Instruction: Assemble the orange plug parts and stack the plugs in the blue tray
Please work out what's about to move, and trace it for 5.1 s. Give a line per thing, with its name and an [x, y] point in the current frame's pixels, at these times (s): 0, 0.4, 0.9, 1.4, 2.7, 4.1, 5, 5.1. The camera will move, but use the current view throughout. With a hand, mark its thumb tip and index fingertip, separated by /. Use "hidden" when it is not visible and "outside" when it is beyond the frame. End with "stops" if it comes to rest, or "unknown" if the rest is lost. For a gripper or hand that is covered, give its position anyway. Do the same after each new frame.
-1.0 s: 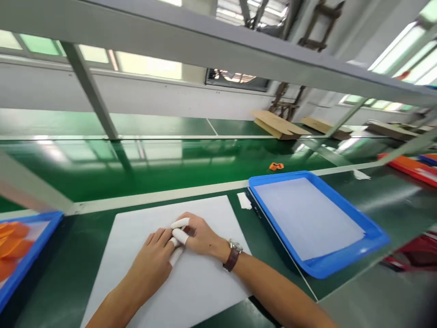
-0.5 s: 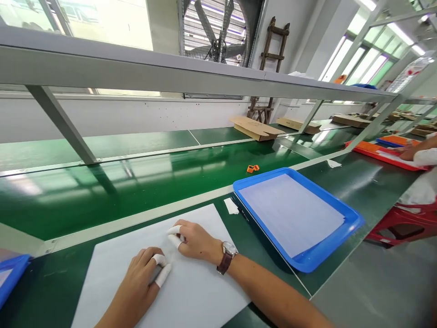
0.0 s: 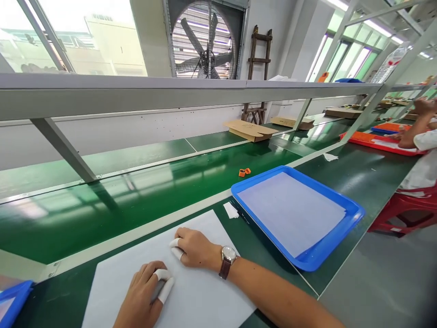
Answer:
orange plug: [244, 172] [244, 172] [244, 172] [244, 172] [210, 227] [153, 268] [160, 266] [160, 267]

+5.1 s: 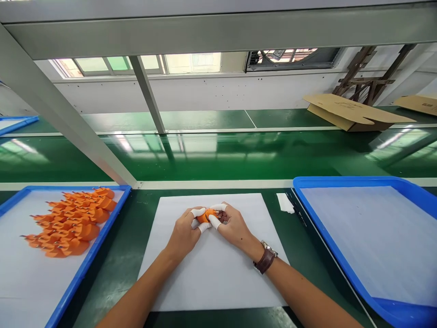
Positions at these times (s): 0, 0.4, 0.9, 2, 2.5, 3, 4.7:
orange plug: [210, 216] [208, 217] [208, 218] outside outside hidden hidden
blue tray of orange plugs: [44, 248] [44, 248] [44, 248] [44, 248] [44, 248] [44, 248] outside
left hand: [207, 222]/[206, 211] [207, 223]/[206, 214] [205, 224]/[208, 213] [57, 233]/[39, 222] [20, 258]/[21, 246] [14, 240]/outside [9, 292]/[18, 286]
right hand: [213, 216]/[209, 211] [213, 219]/[208, 215] [211, 217]/[209, 215] [214, 217]/[212, 221] [213, 222]/[212, 222] [213, 223]/[212, 218] unknown

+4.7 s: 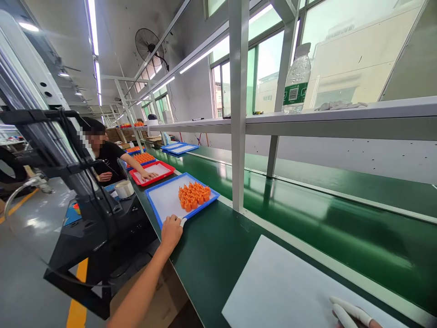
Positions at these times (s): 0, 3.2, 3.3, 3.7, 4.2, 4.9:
blue tray of orange plugs: [180, 200] [156, 170] stops
red tray with white liner: [152, 172] [167, 168] [171, 177] [182, 211] [195, 215] [195, 215]
left hand: [179, 223]/[180, 223] [158, 186]/[154, 183] [158, 201]/[154, 196] [163, 245]/[157, 236] [180, 258]/[169, 238] [198, 256]/[200, 251]

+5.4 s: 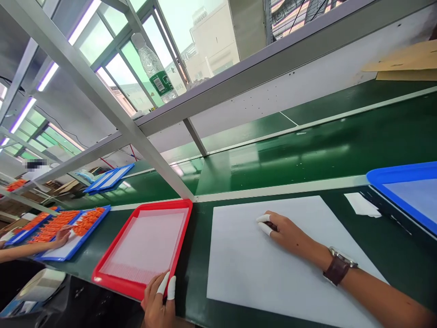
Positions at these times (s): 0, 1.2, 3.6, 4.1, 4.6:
left hand: [171, 283]/[172, 273] [175, 265]/[170, 258] unknown

